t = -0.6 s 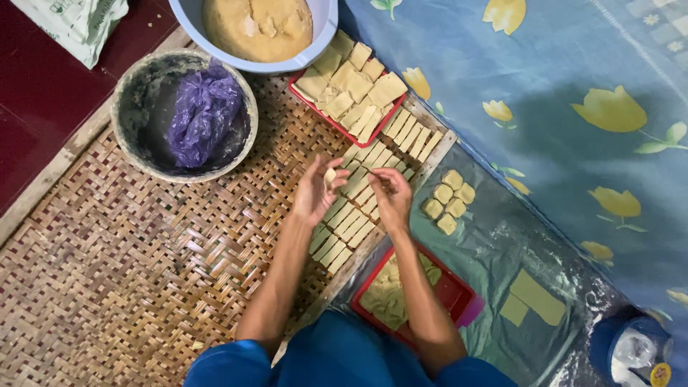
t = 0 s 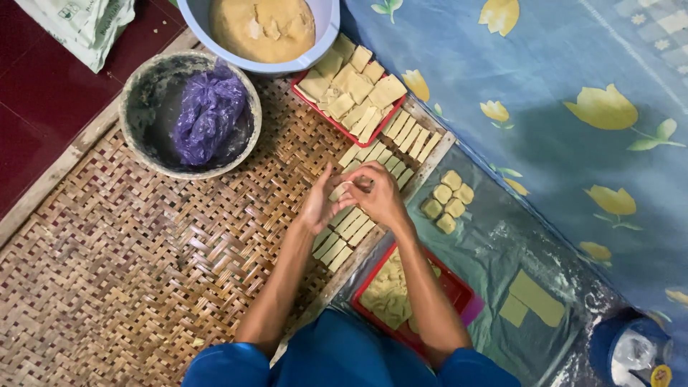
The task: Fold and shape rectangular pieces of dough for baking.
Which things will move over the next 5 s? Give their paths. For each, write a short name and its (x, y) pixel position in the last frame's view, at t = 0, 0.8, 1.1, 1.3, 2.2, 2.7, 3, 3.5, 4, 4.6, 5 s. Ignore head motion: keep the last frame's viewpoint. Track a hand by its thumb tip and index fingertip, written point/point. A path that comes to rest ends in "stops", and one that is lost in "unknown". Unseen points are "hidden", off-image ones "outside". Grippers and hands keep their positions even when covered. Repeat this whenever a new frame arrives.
pale dough strip: (341, 190) (343, 172) (342, 160) (340, 151) stops
left hand: (330, 161)/(355, 174) (337, 178)/(335, 175) (335, 169)/(328, 171) (335, 159)/(334, 161) (342, 156)/(334, 151) (343, 158)/(335, 153) (343, 155)/(336, 150) (332, 144)/(331, 143) (391, 258)/(399, 257) (479, 349)/(485, 345) (480, 355)/(478, 348)
right hand: (349, 189)/(350, 183) (355, 170)/(357, 165) (350, 157)/(354, 153) (349, 149)/(354, 147) (379, 194)/(377, 182) (385, 203)/(385, 192) (385, 204)/(384, 196) (395, 229)/(395, 221) (455, 282)/(455, 274) (497, 300)/(499, 294) (490, 294)/(495, 292)

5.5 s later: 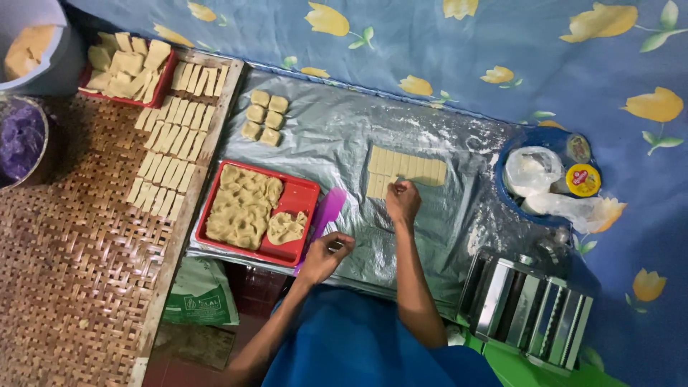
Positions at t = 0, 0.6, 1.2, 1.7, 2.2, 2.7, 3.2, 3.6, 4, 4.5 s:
pale dough strip: (390, 186) (390, 185) (386, 182) (309, 188) (166, 184) (71, 166) (79, 148) (85, 118) (84, 108) (99, 111)
left hand: (352, 248)/(353, 244) (349, 249)/(351, 243) (323, 239)/(324, 232) (299, 200)/(326, 211) (192, 185)/(204, 189) (128, 178)/(138, 174) (131, 167)/(128, 161) (116, 136)/(118, 129) (130, 132)/(133, 128) (140, 128)/(142, 128)
right hand: (392, 185)/(396, 186) (393, 185)/(395, 181) (388, 184)/(390, 177) (326, 187)/(334, 177) (204, 196)/(210, 184) (119, 176)/(121, 159) (129, 149)/(126, 144) (142, 122)/(143, 117) (131, 116)/(131, 116) (151, 137)/(148, 130)

